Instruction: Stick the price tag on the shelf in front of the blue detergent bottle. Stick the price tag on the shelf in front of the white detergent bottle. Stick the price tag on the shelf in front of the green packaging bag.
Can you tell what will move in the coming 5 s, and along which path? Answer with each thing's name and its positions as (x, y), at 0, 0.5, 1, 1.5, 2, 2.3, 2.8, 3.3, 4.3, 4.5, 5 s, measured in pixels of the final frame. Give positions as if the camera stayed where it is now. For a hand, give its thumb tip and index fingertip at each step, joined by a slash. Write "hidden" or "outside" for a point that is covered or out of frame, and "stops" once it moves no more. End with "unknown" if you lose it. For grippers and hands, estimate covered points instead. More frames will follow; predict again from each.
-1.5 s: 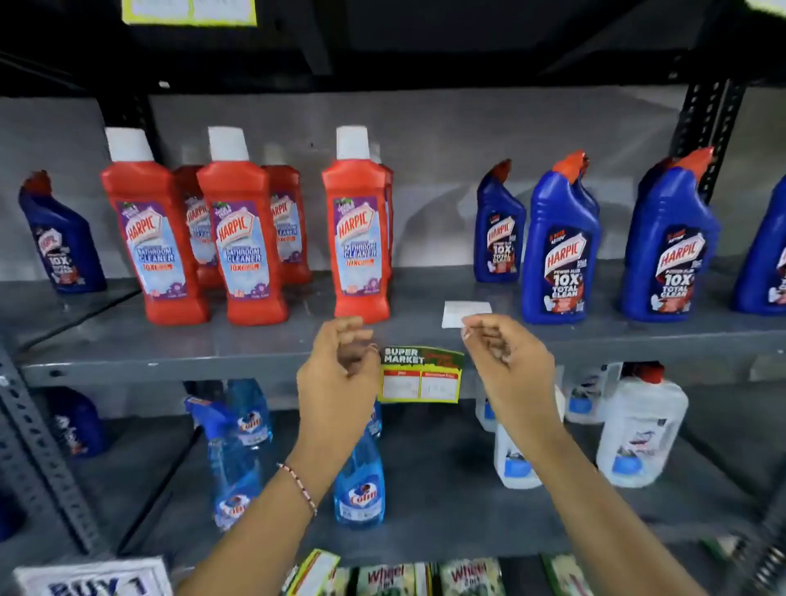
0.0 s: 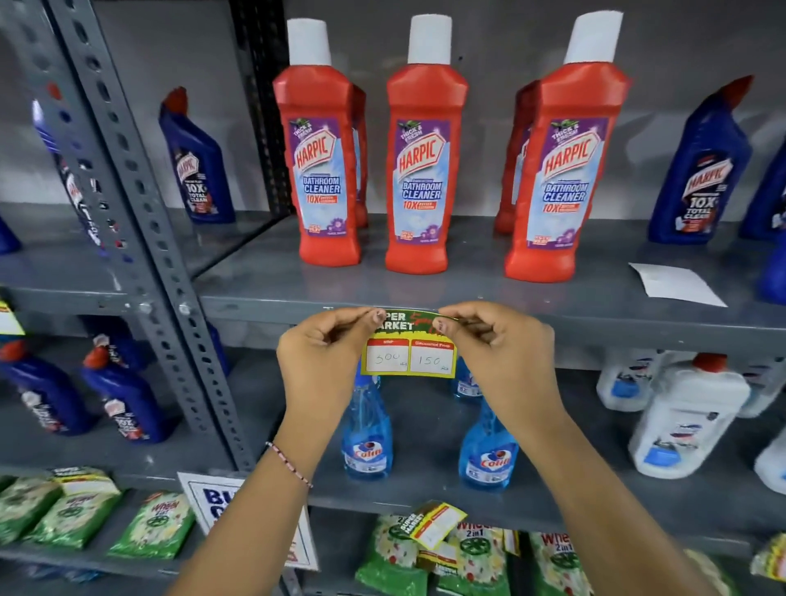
yellow-green price tag marked 300/150: (409, 343) (407, 340) (362, 341) stops
yellow-green price tag marked 198/99: (677, 284) (677, 284) (652, 284) (657, 276) (704, 278) outside outside outside outside stops
yellow-green supermarket price tag: (771, 559) (771, 559) (771, 559) (771, 559) (771, 559) (771, 559) (771, 559) (771, 559) outside (776, 568) outside
left hand: (376, 314)/(376, 308) (364, 306)/(346, 319) (504, 285)/(520, 271) (669, 246)/(662, 253) (728, 245)/(724, 247) outside outside outside outside/(769, 591) outside (763, 565)/(771, 568)
right hand: (443, 323)/(440, 315) (442, 320)/(449, 312) (685, 294)/(678, 285) (706, 294)/(709, 320) outside outside outside outside outside/(774, 522) outside/(780, 555) outside

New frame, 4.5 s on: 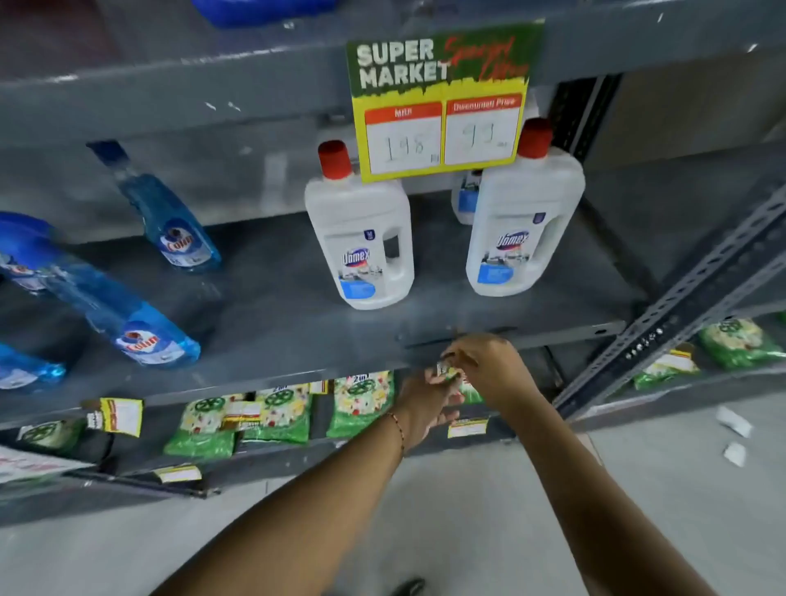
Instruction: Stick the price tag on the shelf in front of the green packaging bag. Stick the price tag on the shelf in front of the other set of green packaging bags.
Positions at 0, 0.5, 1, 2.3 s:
yellow-green supermarket price tag: (447, 370) (456, 371) (452, 370) (329, 396)
left hand: (461, 381)/(456, 376) (437, 370)/(436, 373) (430, 365)/(433, 373) (102, 430)/(103, 416)
right hand: (456, 361)/(446, 359) (476, 363)/(478, 358) (473, 364)/(476, 363) (121, 414)/(119, 392)

